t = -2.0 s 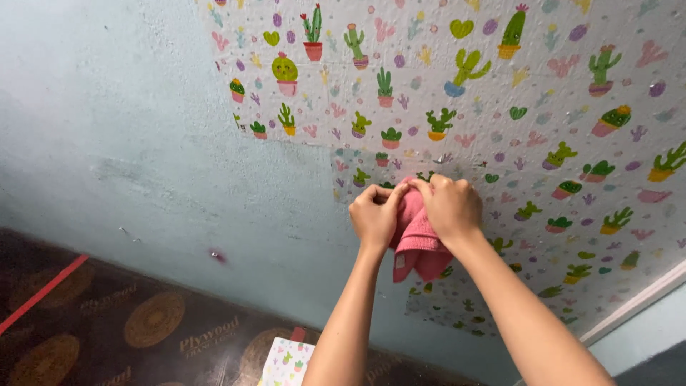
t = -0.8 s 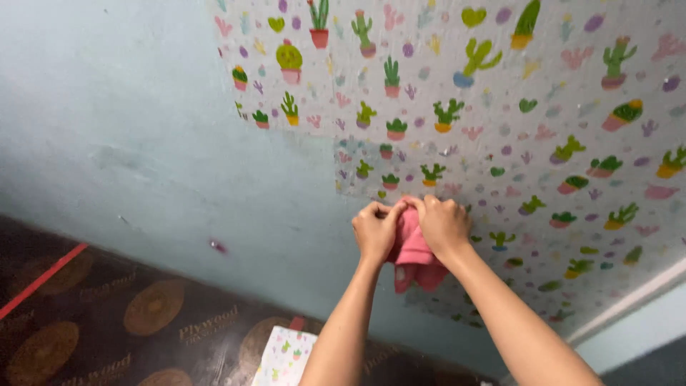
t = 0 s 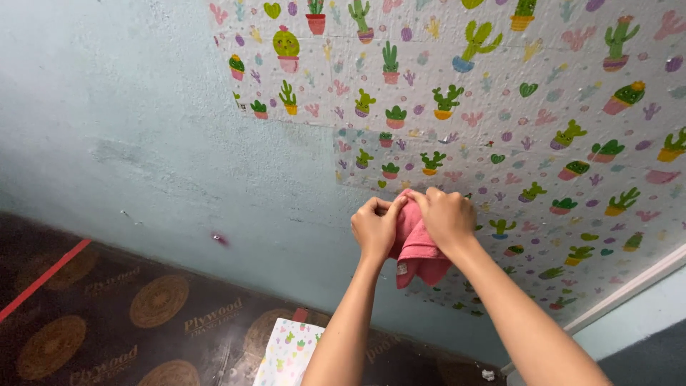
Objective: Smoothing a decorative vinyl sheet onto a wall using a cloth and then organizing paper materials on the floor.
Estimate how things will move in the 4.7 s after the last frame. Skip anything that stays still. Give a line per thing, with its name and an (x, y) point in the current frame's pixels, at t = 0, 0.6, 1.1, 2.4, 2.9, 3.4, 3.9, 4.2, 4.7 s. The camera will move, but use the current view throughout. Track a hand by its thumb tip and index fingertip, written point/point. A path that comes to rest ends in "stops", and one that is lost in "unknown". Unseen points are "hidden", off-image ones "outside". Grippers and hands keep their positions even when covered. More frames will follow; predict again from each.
pink cloth: (417, 242) (438, 204) (437, 221) (426, 244) (430, 274) (349, 127) (402, 187) (352, 130) (397, 192)
left hand: (405, 200)/(394, 209) (430, 159)/(417, 170) (427, 176)/(413, 187) (418, 199)/(408, 210) (467, 269)/(429, 192) (371, 130)/(336, 95) (427, 208)/(429, 164) (370, 137)/(341, 104) (415, 210)/(420, 177)
right hand: (411, 195)/(428, 209) (437, 154)/(462, 173) (434, 171)/(455, 189) (424, 194)/(442, 214) (427, 203)/(434, 231) (456, 167)/(466, 131) (457, 176)/(454, 148) stops

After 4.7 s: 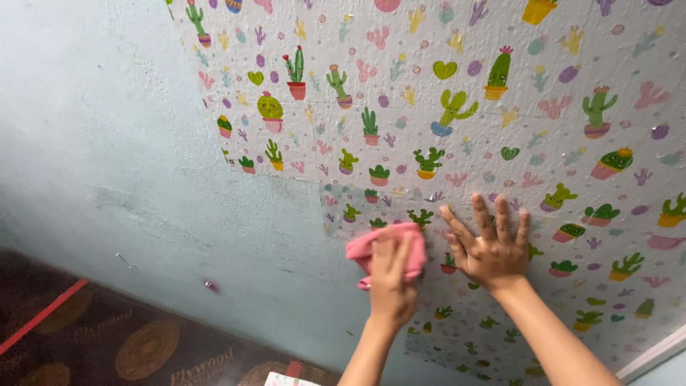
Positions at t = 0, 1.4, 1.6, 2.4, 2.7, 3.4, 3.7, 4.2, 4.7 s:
pink cloth: (385, 251) (370, 286) (324, 254) (315, 256) (344, 207) (374, 238) (332, 271) (312, 329) (324, 375)
left hand: (404, 269)/(408, 237) (382, 298)/(388, 271) (341, 266)/(326, 239) (342, 254)/(331, 230) (381, 217)/(369, 184) (393, 247)/(412, 227) (338, 292)/(355, 262) (304, 317)/(285, 296) (296, 356)/(296, 346)
right hand: (445, 234)/(442, 207) (444, 235)/(443, 209) (449, 236)/(442, 211) (451, 236)/(440, 212) (449, 236)/(438, 212) (443, 237)/(441, 212) (441, 238)/(441, 214) (379, 261)/(383, 227) (340, 361)/(346, 320)

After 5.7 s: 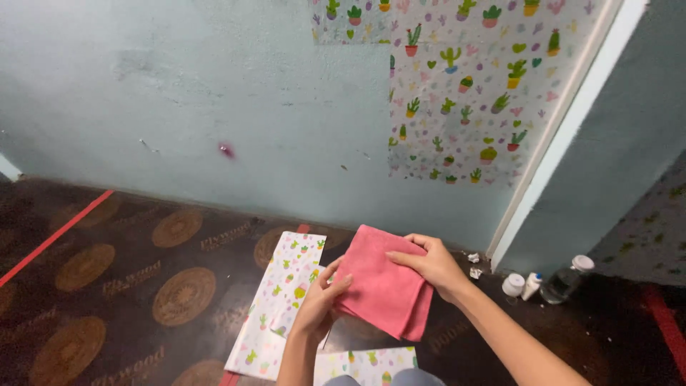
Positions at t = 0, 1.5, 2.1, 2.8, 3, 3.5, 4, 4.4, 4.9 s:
pink cloth: (384, 281) (390, 370) (396, 372) (412, 338) stops
left hand: (352, 275)/(352, 256) (378, 378)/outside (386, 380)/(384, 379) (386, 372)/(392, 354) outside/(378, 378) outside outside outside outside
right hand: (387, 255)/(397, 257) (421, 385)/(424, 383) (421, 385)/outside (459, 371)/(467, 357) outside/(459, 376) outside outside outside outside

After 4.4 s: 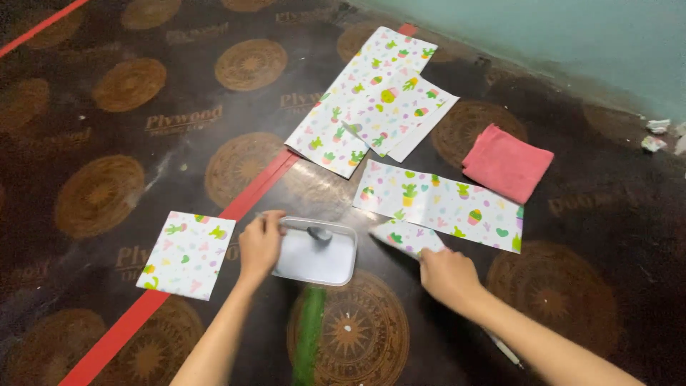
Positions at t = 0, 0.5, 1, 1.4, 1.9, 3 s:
small cactus-print paper piece: (409, 239) (420, 224) (426, 236) (423, 243) (421, 256) (410, 260)
metal spoon: (299, 228) (308, 238) (308, 238) (308, 238) (305, 238) (298, 251)
left hand: (272, 211)/(282, 215) (285, 215)/(271, 207) (381, 232)/(381, 221) (321, 204)/(320, 195) (278, 227)/(275, 229) (252, 226)/(249, 217)
right hand: (427, 264)/(427, 263) (440, 231)/(435, 218) (476, 234)/(471, 222) (453, 254)/(456, 253) (443, 268)/(451, 267) (518, 222)/(511, 248)

